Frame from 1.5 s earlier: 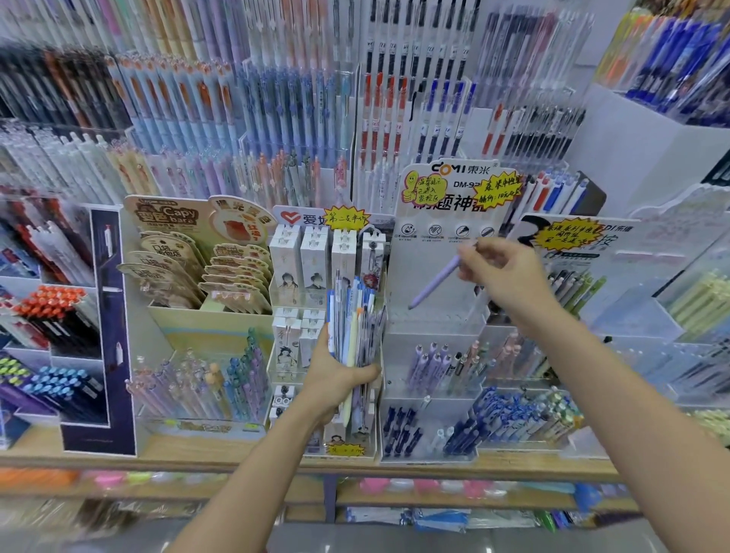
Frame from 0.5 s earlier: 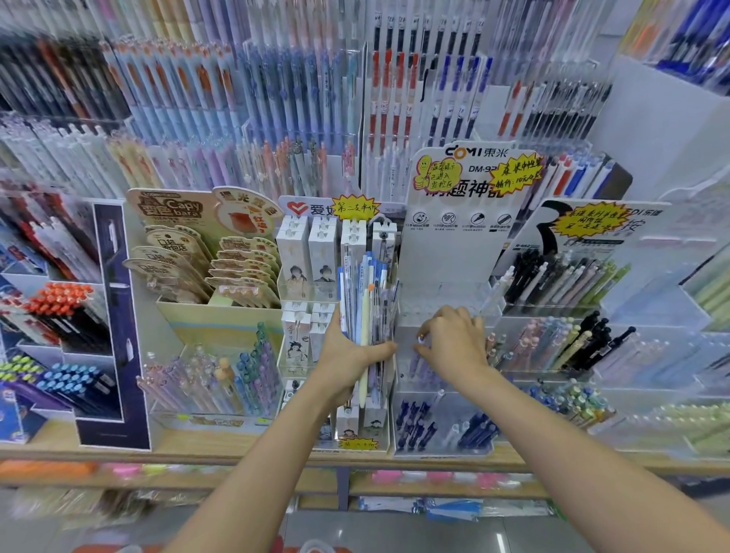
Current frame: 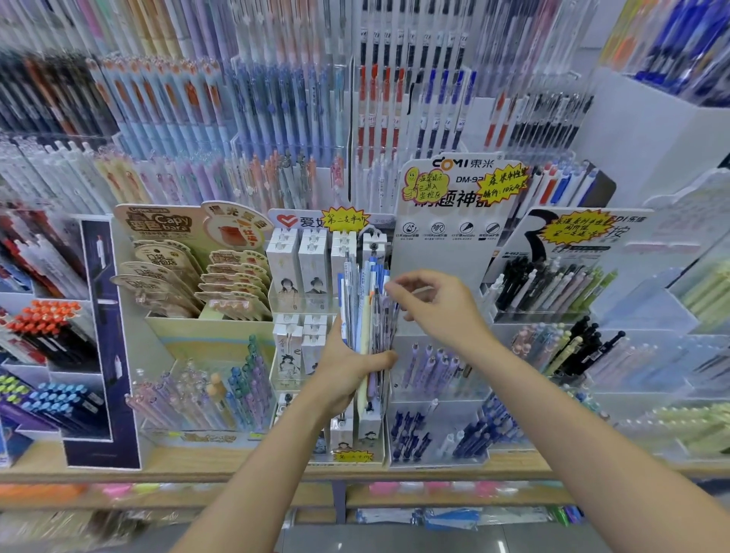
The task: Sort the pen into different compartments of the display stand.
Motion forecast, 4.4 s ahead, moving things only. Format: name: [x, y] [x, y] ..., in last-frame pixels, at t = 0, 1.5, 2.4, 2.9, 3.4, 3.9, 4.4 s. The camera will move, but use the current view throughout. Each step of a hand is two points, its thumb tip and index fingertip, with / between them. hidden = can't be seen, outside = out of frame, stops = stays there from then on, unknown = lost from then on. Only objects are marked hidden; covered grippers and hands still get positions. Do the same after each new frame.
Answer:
bundle of assorted pens: [366, 326] [375, 329] [372, 341] [366, 340] [363, 330] [363, 331] [362, 325]
lavender pen: hidden [397, 303] [402, 308] [437, 264] [420, 361] [412, 377] [415, 377]
cream pen: [364, 351] [369, 372] [368, 383] [365, 380] [365, 371] stops
left hand: [394, 364]/[376, 320] [400, 364]/[388, 326] [394, 378]/[384, 354] [385, 372]/[373, 333] [394, 358]/[359, 318] [389, 361]/[369, 322] [392, 355]/[372, 324]
right hand: [386, 285]/[389, 284] [403, 256]/[403, 272] [411, 269]/[406, 273] [459, 223]/[457, 223] [416, 341]/[422, 333] [404, 370]/[415, 356] [409, 374]/[418, 357]

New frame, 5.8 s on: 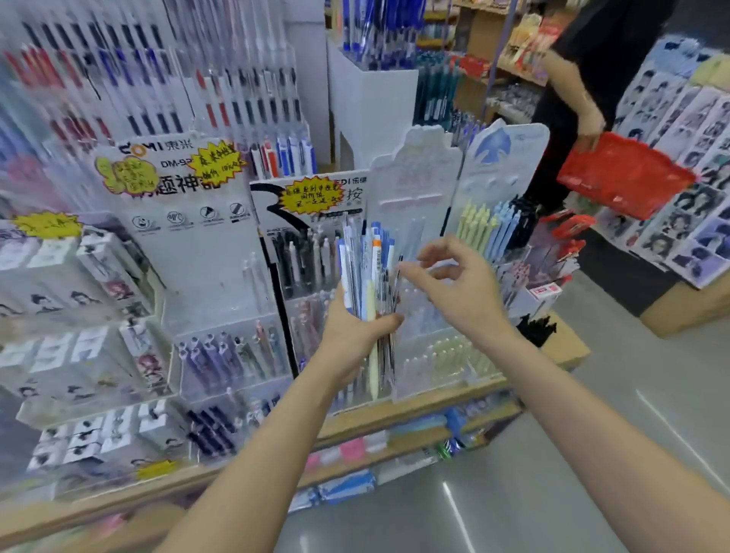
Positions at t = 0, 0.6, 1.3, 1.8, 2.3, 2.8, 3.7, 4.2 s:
bundle of assorted pens: [368, 294] [253, 315] [408, 285] [417, 299] [422, 297] [434, 298] [442, 296] [464, 264]
cream pen: [372, 340] [277, 376] [396, 291] [471, 238] [493, 332] [490, 352] hidden hidden
left hand: [401, 322]/[380, 282] [296, 340]/[233, 299] [447, 298]/[416, 273] [450, 322]/[415, 293] [459, 315]/[411, 290] [482, 311]/[413, 290] [483, 313]/[435, 290] [494, 288]/[472, 260]
right hand: [399, 264]/[414, 264] [245, 320]/[277, 324] [431, 261]/[445, 262] [495, 193]/[498, 192] [493, 315]/[496, 316] [477, 337]/[479, 335] [478, 308]/[473, 307] [496, 240]/[493, 240]

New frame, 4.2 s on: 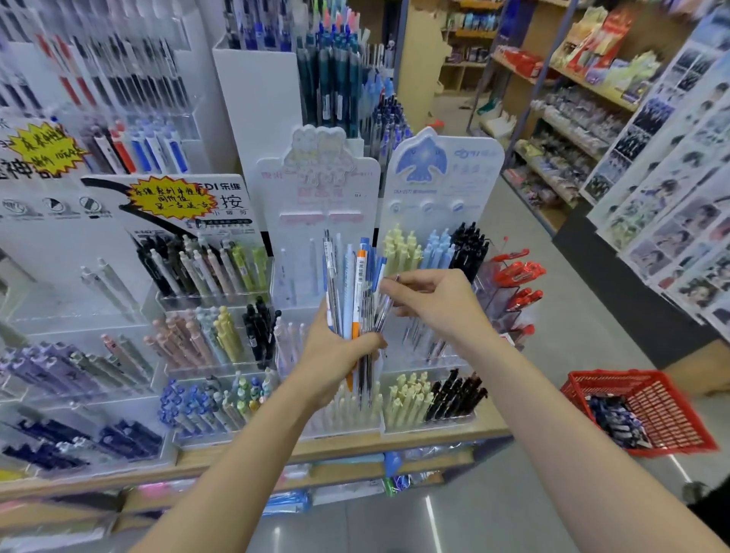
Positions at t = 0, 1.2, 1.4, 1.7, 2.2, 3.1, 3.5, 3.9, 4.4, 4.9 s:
bundle of assorted pens: [352, 306] [360, 305] [358, 306] [358, 305] [364, 304] [367, 302] stops
clear patterned pen: [382, 317] [419, 329] [417, 332] [415, 332] [417, 336] hidden hidden hidden hidden hidden
clear patterned pen: hidden hidden hidden hidden hidden [390, 337] [421, 317] [444, 331] [434, 334] [428, 344]
left hand: [382, 343]/[366, 302] [393, 332]/[375, 305] [391, 332]/[370, 304] [389, 332]/[369, 300] [395, 329]/[376, 301] [405, 329]/[385, 297] [397, 311]/[376, 304] stops
right hand: [383, 284]/[384, 283] [418, 312]/[417, 301] [414, 318]/[412, 306] [415, 317]/[415, 304] [419, 321]/[411, 312] [390, 300]/[390, 294] [439, 282]/[434, 281] [443, 307]/[444, 305] [434, 312]/[432, 304] [431, 332]/[424, 323]

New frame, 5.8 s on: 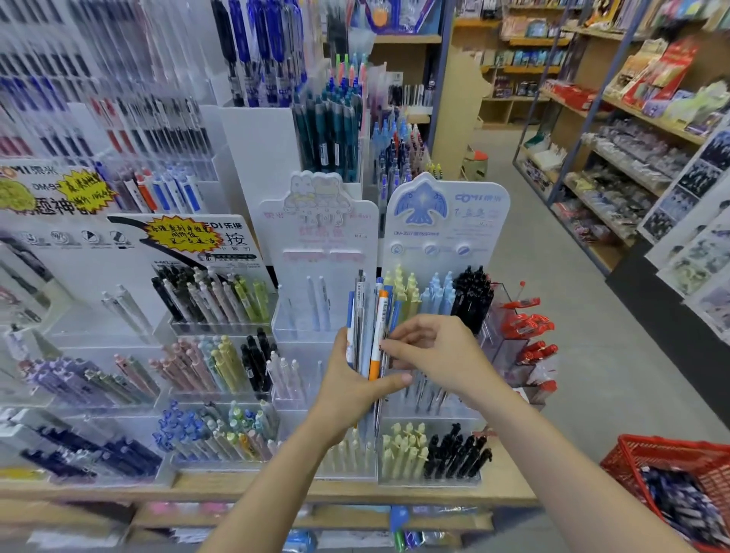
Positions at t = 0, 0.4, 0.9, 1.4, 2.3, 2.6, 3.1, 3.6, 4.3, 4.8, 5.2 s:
bundle of assorted pens: [367, 342] [364, 340] [342, 341] [341, 338] [360, 345] [359, 348] [329, 333] [346, 335] [335, 338] stops
clear patterned pen: hidden [381, 367] [428, 367] [409, 386] hidden hidden hidden hidden hidden hidden hidden
clear pen with gray tip: [359, 317] [351, 317] [321, 322] [320, 317] [353, 321] [365, 309] [410, 356] [405, 377] [402, 377] [400, 393] [400, 393]
left hand: [409, 377]/[379, 329] [401, 368]/[375, 324] [370, 357]/[353, 343] [368, 358]/[351, 336] [384, 366]/[367, 328] [386, 369]/[367, 331] [353, 352]/[335, 320] [372, 353]/[353, 326] [364, 352]/[344, 330] stops
right hand: [382, 344]/[390, 338] [374, 348]/[380, 329] [431, 347]/[440, 337] [405, 368]/[407, 358] [350, 301]/[366, 297] [352, 272]/[365, 302] [408, 343]/[411, 332] [402, 361]/[402, 345] [392, 366]/[387, 348] [395, 381]/[387, 366] [391, 375]/[390, 363]

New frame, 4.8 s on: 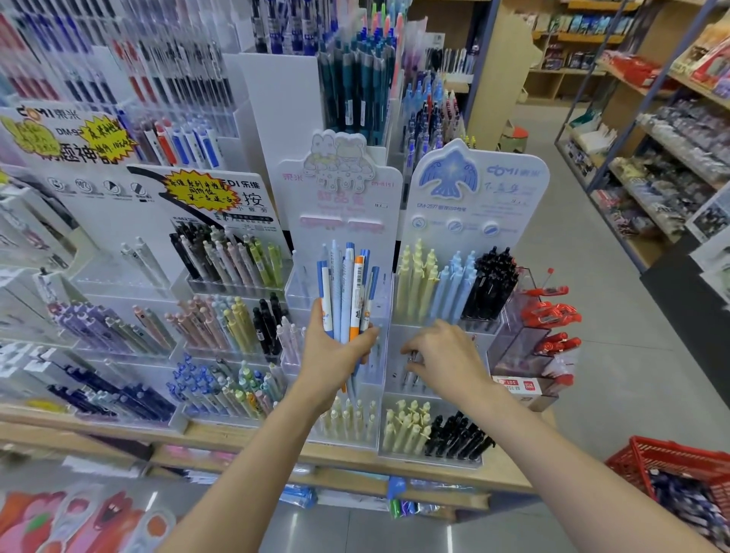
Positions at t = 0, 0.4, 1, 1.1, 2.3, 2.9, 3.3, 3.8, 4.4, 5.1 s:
bundle of assorted pens: [346, 310] [343, 310] [366, 321] [366, 322] [373, 338] [282, 304] [255, 262] [234, 254] [245, 248] [254, 255]
pale blue pen: hidden hidden hidden hidden [378, 318] [381, 246] [319, 257] [309, 263] [304, 277] hidden
left hand: [374, 326]/[355, 303] [372, 328]/[354, 302] [396, 354]/[381, 315] [393, 353]/[375, 309] [389, 359]/[379, 306] [308, 327]/[292, 298] [277, 283]/[267, 252] [251, 276]/[243, 241] [262, 269]/[253, 235] [281, 274]/[256, 216]
right hand: [404, 358]/[397, 342] [401, 352]/[401, 340] [399, 281]/[392, 270] [401, 282]/[391, 272] [391, 285]/[392, 283] [395, 213]/[406, 221] [329, 228]/[334, 232] [309, 233]/[315, 238] [306, 256]/[318, 265] [245, 207]/[256, 196]

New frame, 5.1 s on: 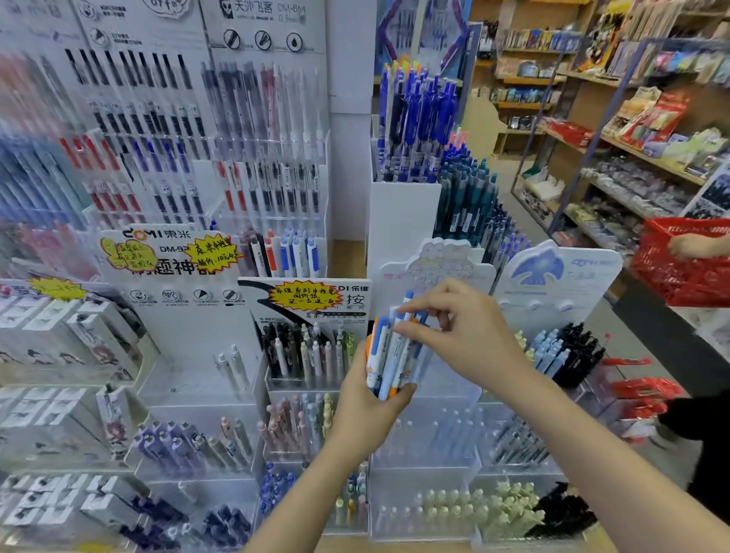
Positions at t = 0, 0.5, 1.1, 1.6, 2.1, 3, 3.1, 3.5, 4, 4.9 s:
bundle of assorted pens: [389, 364] [359, 368] [363, 369] [365, 370] [383, 377] [394, 390] [389, 392] [367, 378] [376, 372] [379, 376]
pale blue pen: [388, 340] [451, 327] [419, 364] [418, 368] hidden hidden hidden hidden hidden hidden
pale blue pen: hidden hidden hidden hidden [392, 336] [391, 357] [397, 328] [464, 332] [444, 362] [427, 368]
left hand: [414, 378]/[393, 326] [384, 385]/[366, 355] [387, 385]/[371, 355] [390, 387]/[373, 355] [401, 401]/[384, 354] [411, 421]/[399, 379] [408, 424]/[395, 384] [391, 398]/[374, 368] [399, 388]/[384, 358] [401, 394]/[377, 347]
right hand: [396, 323]/[400, 310] [476, 297]/[470, 289] [429, 345]/[420, 339] [419, 350]/[417, 330] [399, 300]/[391, 291] [392, 330]/[389, 325] [412, 292]/[406, 287] [489, 303]/[486, 300] [460, 341]/[454, 338] [431, 352]/[426, 337]

